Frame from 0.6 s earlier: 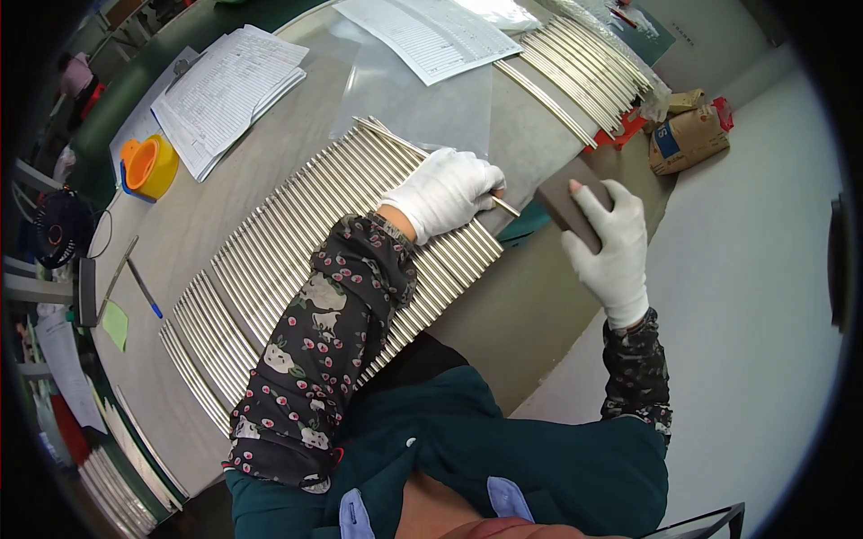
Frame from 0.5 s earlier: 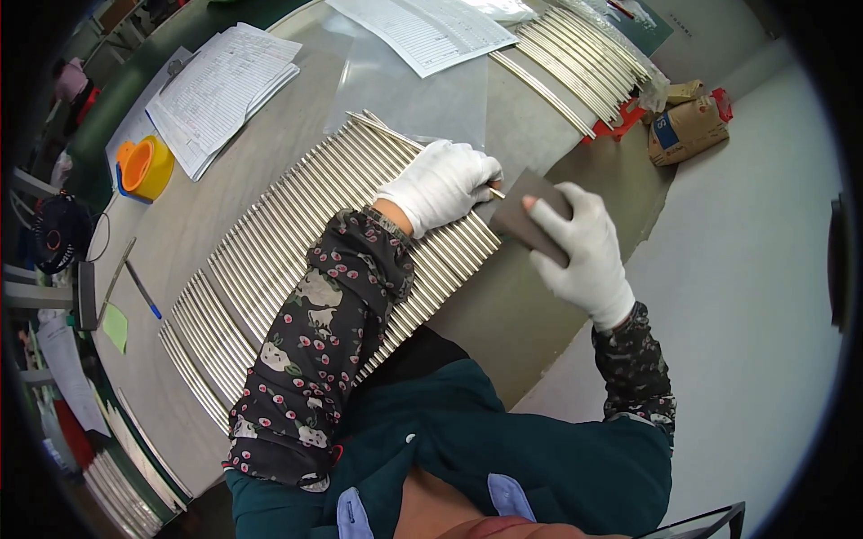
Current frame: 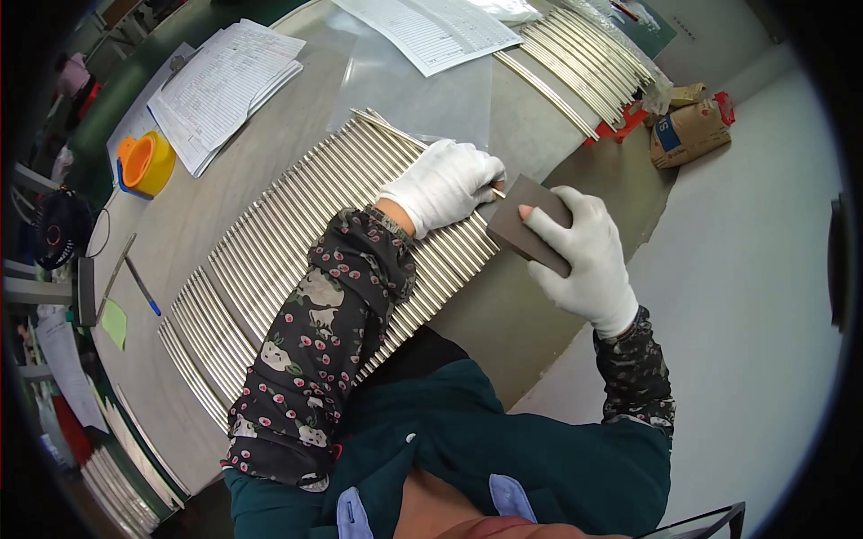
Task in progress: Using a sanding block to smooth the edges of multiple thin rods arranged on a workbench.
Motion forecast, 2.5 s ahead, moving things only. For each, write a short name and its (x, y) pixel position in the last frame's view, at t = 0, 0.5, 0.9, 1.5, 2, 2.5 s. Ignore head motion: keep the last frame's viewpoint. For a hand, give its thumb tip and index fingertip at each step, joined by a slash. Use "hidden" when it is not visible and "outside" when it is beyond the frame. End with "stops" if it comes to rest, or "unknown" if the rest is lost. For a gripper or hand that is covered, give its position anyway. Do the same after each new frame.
dark brown sanding block: (530, 224) (536, 218) (598, 183) (557, 249) (542, 244) (569, 260)
thin shiny metal rod: (437, 155) (437, 156) (439, 156) (436, 184) hidden hidden
left hand: (493, 194)/(491, 185) (493, 195)/(491, 184) (493, 196)/(489, 186) (481, 210)/(490, 205) (450, 223)/(458, 164) (456, 225)/(458, 162)
right hand: (542, 257)/(530, 213) (549, 240)/(545, 192) (592, 208)/(603, 166) (557, 279)/(562, 236) (537, 275)/(549, 225) (565, 289)/(567, 243)

